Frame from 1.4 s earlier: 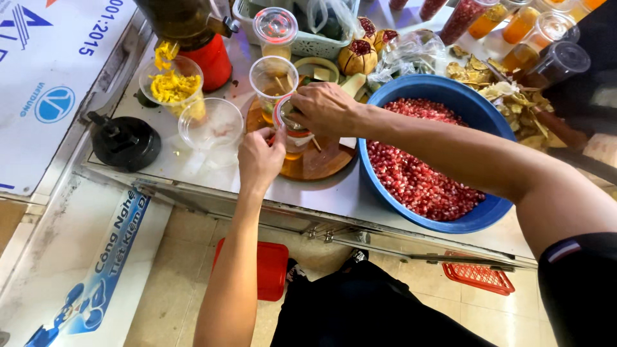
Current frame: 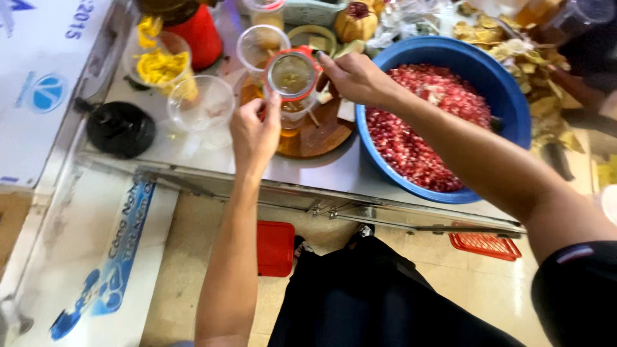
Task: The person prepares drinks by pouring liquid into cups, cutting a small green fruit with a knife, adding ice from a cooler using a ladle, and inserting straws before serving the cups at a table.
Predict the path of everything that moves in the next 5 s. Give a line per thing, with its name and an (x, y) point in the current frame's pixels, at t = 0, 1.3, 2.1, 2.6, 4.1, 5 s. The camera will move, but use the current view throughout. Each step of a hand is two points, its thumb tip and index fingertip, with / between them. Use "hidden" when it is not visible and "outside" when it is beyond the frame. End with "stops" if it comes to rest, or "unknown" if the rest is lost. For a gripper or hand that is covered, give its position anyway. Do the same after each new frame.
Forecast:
red-rimmed mesh strainer: (292, 75) (290, 86) (289, 87) (285, 86) (294, 85) (294, 84)
small green citrus piece: (317, 56) (304, 73) (290, 81) hidden hidden hidden
left hand: (275, 94)/(272, 114) (278, 97)/(272, 118) (276, 96)/(273, 117) (277, 96)/(273, 116) (272, 121)/(261, 112) (239, 119)/(175, 116)
right hand: (316, 58)/(326, 85) (311, 82)/(299, 63) (294, 86)/(293, 72) (282, 73)/(297, 75) (305, 120)/(297, 130) (331, 110)/(323, 118)

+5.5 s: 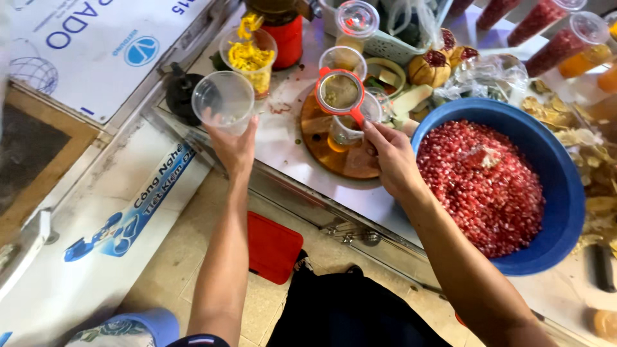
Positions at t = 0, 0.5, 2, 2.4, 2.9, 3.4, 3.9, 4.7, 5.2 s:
red-rimmed mesh strainer: (340, 93) (247, 47) hidden hidden hidden hidden hidden hidden hidden
clear plastic cup of juice: (347, 127) (347, 127) (179, 204) (182, 237) (208, 254) (222, 253) (221, 251) (234, 249) (237, 246)
red cooler lid: (270, 247) (270, 247) (270, 247) (270, 247) (273, 229) (281, 218) stops
perforated metal ladle: hidden hidden hidden hidden (231, 242) (255, 245) (268, 245) (243, 244) (242, 240)
left hand: (257, 117)/(209, 106) (253, 116)/(206, 102) (204, 221)/(162, 184) (198, 248)/(175, 224) (220, 264)/(198, 244) (234, 261)/(216, 243) (232, 259)/(215, 242) (244, 257)/(231, 240) (248, 254)/(234, 237)
right hand: (368, 124)/(362, 137) (268, 89)/(260, 61) (250, 235)/(242, 244) (255, 260)/(248, 272) (274, 242)/(272, 242) (273, 261)/(278, 257) (283, 263)/(286, 265) (274, 256)/(276, 256) (271, 262)/(272, 255)

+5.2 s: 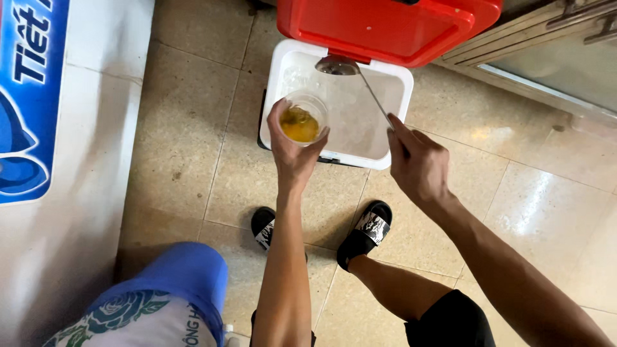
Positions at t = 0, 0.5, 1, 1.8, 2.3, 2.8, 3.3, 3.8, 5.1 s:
clear plastic cup of juice: (302, 120) (266, 126) (289, 126) (266, 124) (270, 125) (312, 120) (290, 118) (290, 123) hidden
perforated metal ladle: (362, 79) (315, 112) (363, 110) (332, 92) (320, 124) (381, 100) (359, 102) (356, 130) hidden
left hand: (330, 132)/(285, 100) (296, 140)/(247, 112) (317, 139)/(275, 108) (299, 139)/(247, 109) (300, 136)/(252, 109) (338, 132)/(299, 98) (322, 134)/(272, 104) (319, 139)/(271, 108) unknown
right hand: (391, 138)/(389, 123) (335, 123)/(336, 124) (406, 133)/(403, 133) (345, 117)/(346, 113) (346, 132)/(345, 136) (423, 141)/(416, 132) (372, 126)/(369, 116) (381, 145)/(379, 145) unknown

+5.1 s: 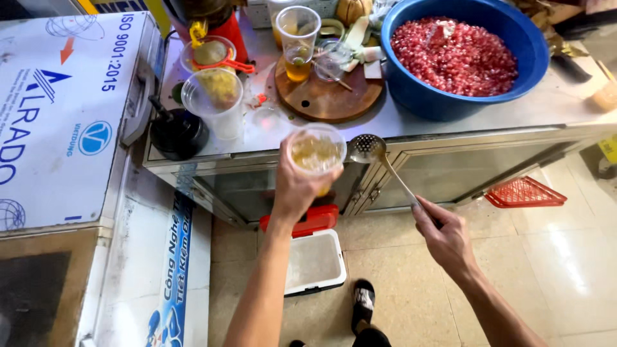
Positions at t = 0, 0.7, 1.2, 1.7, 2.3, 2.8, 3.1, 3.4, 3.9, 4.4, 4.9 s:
clear plastic cup of juice: (316, 154) (366, 46) (365, 51) stops
clear plastic cup of juice: (298, 40) (298, 40) (297, 28) (291, 166) (274, 277) (275, 280) (273, 281) (282, 276) (296, 259) (270, 279) (272, 281)
perforated metal ladle: (388, 166) (457, 78) (413, 103) (324, 232) (311, 253) (297, 268) (291, 275) (296, 264) (286, 260) (288, 260) (293, 275)
left hand: (340, 172)/(308, 132) (386, 56)/(349, 26) (318, 40)/(270, 18) (293, 166)/(285, 163) (289, 282)/(265, 269) (290, 284)/(268, 273) (288, 285)/(268, 274) (295, 281)/(275, 268) (307, 265)/(287, 251) (284, 281)/(263, 273) (287, 285)/(267, 275)
right hand: (416, 209)/(414, 196) (439, 166)/(432, 159) (419, 180)/(411, 172) (364, 251)/(363, 246) (336, 266)/(335, 257) (318, 277)/(321, 278) (314, 278)/(315, 280) (331, 266)/(332, 265) (324, 274)/(320, 265) (311, 267)/(311, 264) (321, 274)/(322, 276)

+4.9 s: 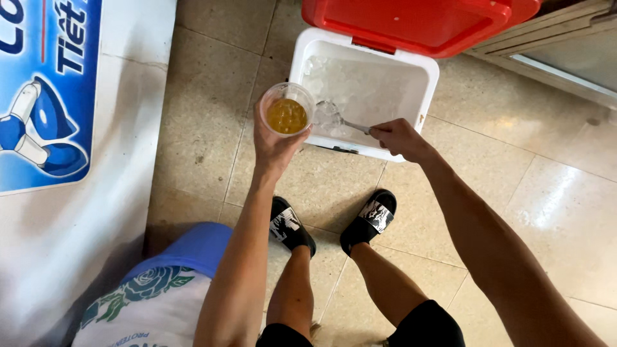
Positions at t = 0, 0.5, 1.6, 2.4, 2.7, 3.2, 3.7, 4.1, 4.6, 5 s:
clear plastic cup of juice: (287, 111) (347, 105) (286, 113) (368, 99) (351, 102) (371, 133) hidden hidden hidden hidden
red cooler lid: (415, 22) (415, 22) (415, 22) (415, 22) (415, 22) (379, 10) (399, 106) stops
perforated metal ladle: (345, 122) (422, 103) (340, 124) (445, 123) (444, 92) (534, 32) hidden hidden hidden hidden
left hand: (314, 132)/(279, 94) (363, 123)/(337, 79) (312, 130)/(274, 97) (386, 121)/(356, 73) (379, 129)/(343, 75) (430, 199)/(352, 42) unknown
right hand: (373, 132)/(370, 134) (432, 144)/(427, 130) (360, 131)/(359, 132) (436, 165)/(435, 145) (423, 137)/(423, 119) (481, 38)/outside unknown

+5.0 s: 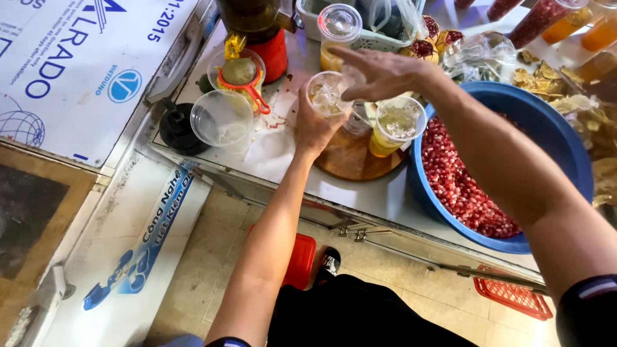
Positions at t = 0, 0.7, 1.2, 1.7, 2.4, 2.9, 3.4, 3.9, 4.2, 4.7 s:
clear plastic cup of juice: (329, 95) (308, 97) (285, 130) (282, 120) hidden hidden hidden hidden hidden hidden
clear plastic cup lid: (349, 79) (307, 93) (286, 126) (282, 117) hidden hidden hidden hidden hidden hidden
clear plastic cup lid: (360, 118) (360, 118) (352, 117) (378, 100) hidden hidden hidden hidden hidden hidden
left hand: (351, 112)/(316, 78) (331, 110)/(294, 82) (308, 139)/(273, 113) (308, 135)/(269, 103) (254, 201)/(240, 185) outside unknown
right hand: (346, 100)/(334, 48) (337, 75)/(350, 53) (340, 121)/(351, 96) (361, 109)/(387, 72) (338, 116)/(345, 83) outside unknown

